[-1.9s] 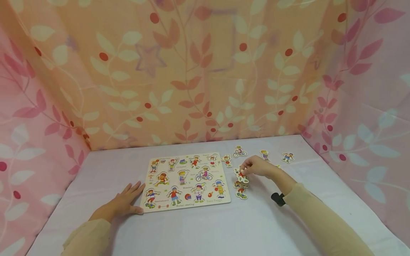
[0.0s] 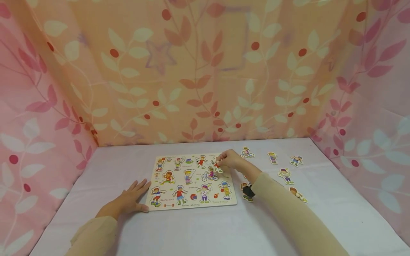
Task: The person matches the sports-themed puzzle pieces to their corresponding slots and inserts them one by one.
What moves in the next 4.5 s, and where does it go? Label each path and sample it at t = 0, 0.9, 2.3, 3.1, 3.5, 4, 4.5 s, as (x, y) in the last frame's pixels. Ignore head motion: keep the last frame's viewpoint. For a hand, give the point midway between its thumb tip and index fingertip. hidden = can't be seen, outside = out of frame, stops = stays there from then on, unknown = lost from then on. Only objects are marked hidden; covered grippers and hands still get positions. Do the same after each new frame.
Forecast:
soccer player puzzle piece: (217, 166) (204, 166) (203, 164) stops
right hand: (216, 164) (203, 162) (201, 160) (217, 154) (226, 155) (231, 157) (233, 160)

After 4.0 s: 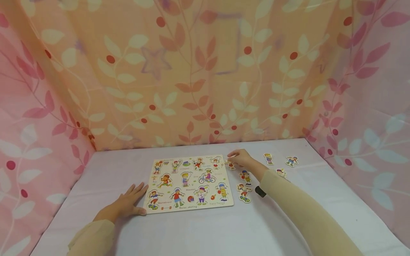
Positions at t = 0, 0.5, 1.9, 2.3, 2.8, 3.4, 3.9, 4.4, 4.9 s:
racket player puzzle piece: (231, 164) (231, 163) (231, 163) (228, 161) (223, 162) (216, 163) stops
right hand: (227, 159) (229, 162) (229, 163) (226, 161) (220, 161) (214, 163) stops

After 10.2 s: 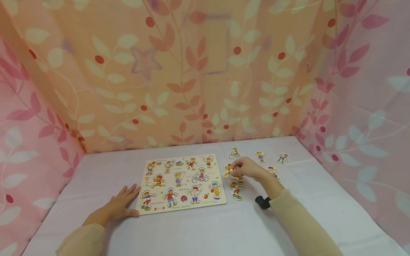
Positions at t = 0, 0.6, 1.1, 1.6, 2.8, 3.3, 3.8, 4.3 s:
runner puzzle piece: (231, 171) (220, 170) (212, 169) (201, 170) (175, 178) (165, 180) (158, 181) (156, 181)
right hand: (230, 173) (219, 171) (210, 172) (199, 173) (171, 179) (163, 181) (157, 182) (156, 184)

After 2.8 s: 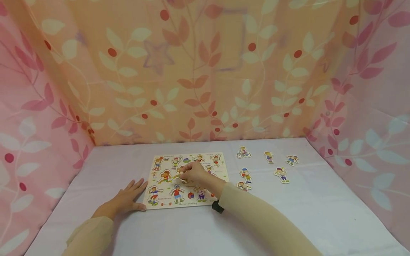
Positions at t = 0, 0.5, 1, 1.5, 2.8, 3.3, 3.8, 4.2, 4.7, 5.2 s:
runner puzzle piece: (183, 175) (172, 177) (166, 177) stops
right hand: (179, 176) (170, 177) (164, 178) (163, 180) (193, 165) (213, 163) (228, 162) (235, 165) (247, 165) (263, 157)

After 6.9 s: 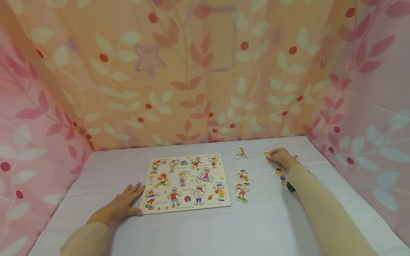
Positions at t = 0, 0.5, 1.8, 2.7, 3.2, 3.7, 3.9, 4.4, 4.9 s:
golfer puzzle piece: (268, 156) (268, 157) (252, 168) (235, 170) (224, 171) (209, 174) (205, 175) (194, 176) (184, 179)
right hand: (269, 159) (270, 158) (253, 168) (235, 169) (224, 171) (209, 173) (204, 174) (193, 174) (184, 178)

